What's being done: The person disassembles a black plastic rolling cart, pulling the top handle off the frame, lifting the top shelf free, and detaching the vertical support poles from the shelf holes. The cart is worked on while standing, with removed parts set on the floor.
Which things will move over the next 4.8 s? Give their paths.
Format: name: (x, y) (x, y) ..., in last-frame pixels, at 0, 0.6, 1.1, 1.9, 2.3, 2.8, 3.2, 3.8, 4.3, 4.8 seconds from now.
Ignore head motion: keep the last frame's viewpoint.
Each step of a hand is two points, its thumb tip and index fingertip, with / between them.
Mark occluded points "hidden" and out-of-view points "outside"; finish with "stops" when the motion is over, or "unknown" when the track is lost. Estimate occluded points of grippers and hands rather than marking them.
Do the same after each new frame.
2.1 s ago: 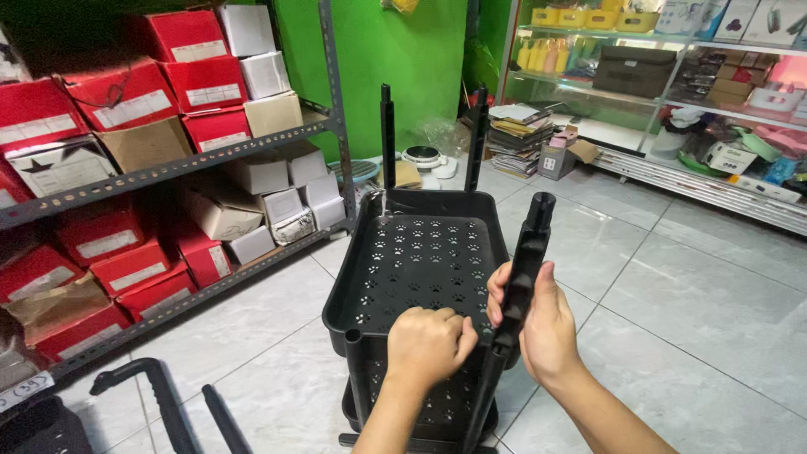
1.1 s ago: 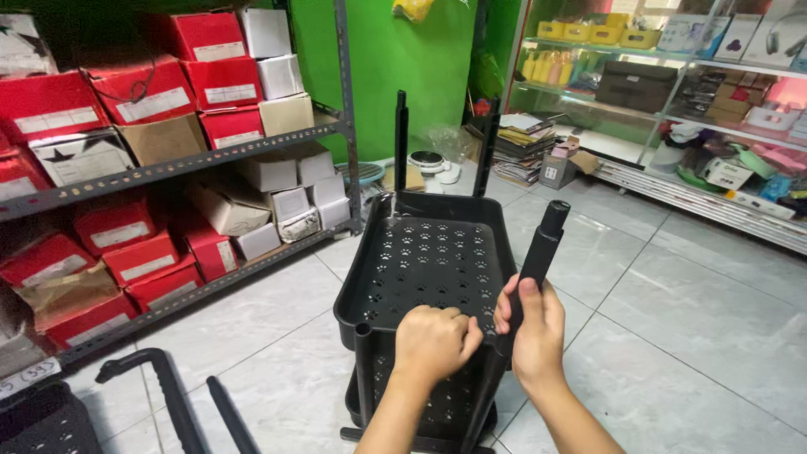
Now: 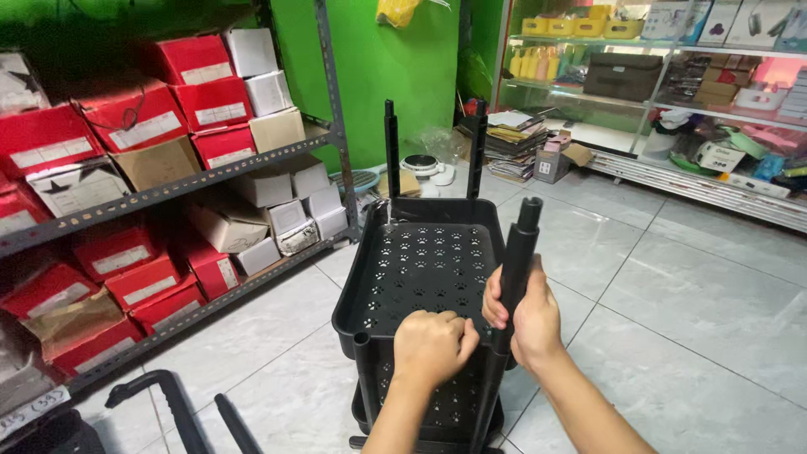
black plastic support pole: (516, 271) (516, 269) (516, 269) (521, 270) (519, 267) (510, 243) (454, 230) (253, 383) (266, 405) (249, 416)
left hand: (470, 322)/(455, 339) (470, 322)/(455, 340) (470, 322)/(453, 339) (470, 324)/(455, 341) (470, 324)/(455, 341) (471, 324)/(456, 341) (449, 336)/(441, 323) (233, 401)/(235, 391) (243, 439)/(236, 414) (245, 441)/(230, 421)
right hand: (539, 253)/(499, 291) (512, 248)/(520, 306) (520, 281)/(492, 292) (541, 286)/(496, 297) (537, 274)/(500, 303) (518, 236)/(503, 278) (476, 239)/(447, 240) (254, 394)/(267, 381) (268, 416)/(285, 401) (252, 426)/(265, 409)

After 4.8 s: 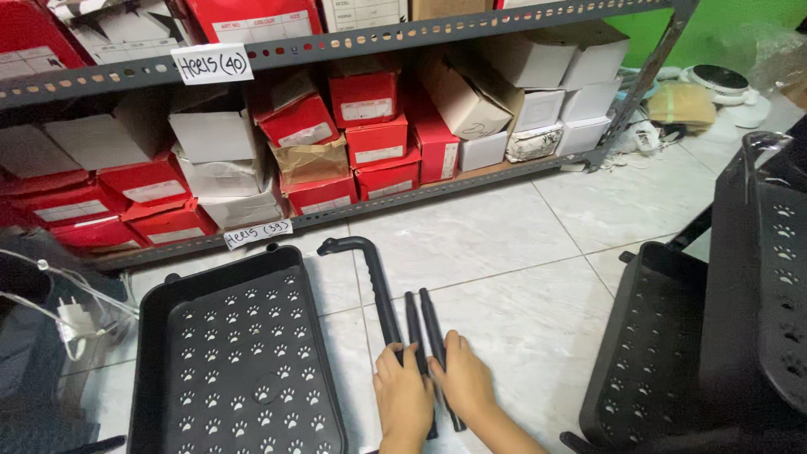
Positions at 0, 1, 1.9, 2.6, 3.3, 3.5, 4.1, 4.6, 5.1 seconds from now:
black plastic support pole: (440, 357) (454, 388) stops
black plastic rolling cart: (738, 315) (738, 315) (767, 342) (771, 351) (762, 356) (775, 359) outside (805, 368) outside
left hand: (425, 375)/(413, 343) (544, 409)/(547, 365) outside outside outside outside outside outside outside
right hand: (431, 359)/(448, 348) (554, 421)/(578, 385) outside outside outside outside outside outside outside

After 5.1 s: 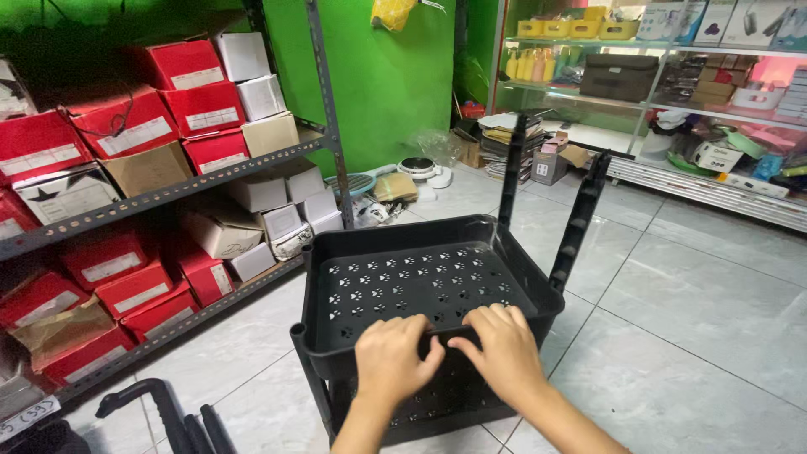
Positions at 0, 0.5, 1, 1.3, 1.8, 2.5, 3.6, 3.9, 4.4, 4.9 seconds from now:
black plastic support pole: (579, 222) (579, 222) (579, 222) (579, 222) (579, 222) (514, 270) (526, 268) (524, 270) stops
black plastic rolling cart: (426, 300) (408, 299) stops
left hand: (435, 338)/(423, 332) (396, 329)/(382, 322) (472, 336)/(467, 331) (469, 339)/(461, 336) (424, 337)/(420, 335) (494, 356)/(480, 334) stops
right hand: (452, 343)/(469, 326) (435, 342)/(432, 316) (490, 343)/(487, 326) (483, 348)/(482, 330) (448, 375)/(443, 339) (522, 256)/(494, 262) (531, 259)/(503, 278) (498, 250)/(502, 283) (507, 268)/(514, 259) (515, 261)/(502, 257)

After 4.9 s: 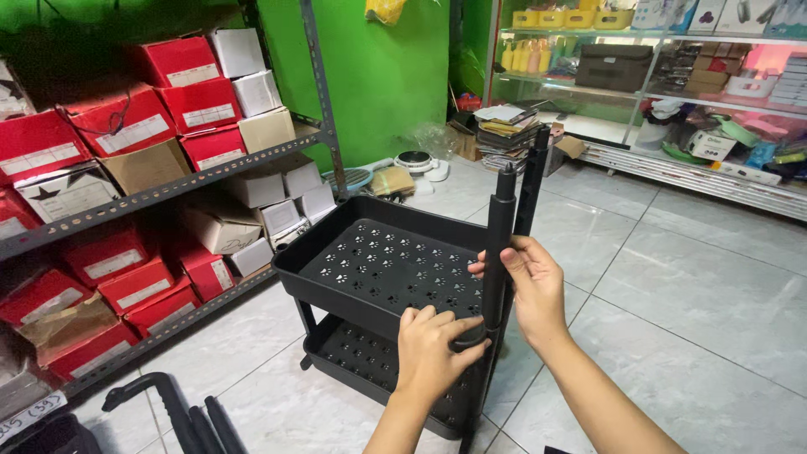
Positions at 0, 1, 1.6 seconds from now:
black plastic support pole: (498, 250) (495, 246) (358, 240)
left hand: (486, 343)/(478, 320) (485, 343)/(474, 327) (370, 341)/(361, 318)
right hand: (506, 248)/(494, 244) (485, 296)/(478, 256) (372, 302)/(371, 257)

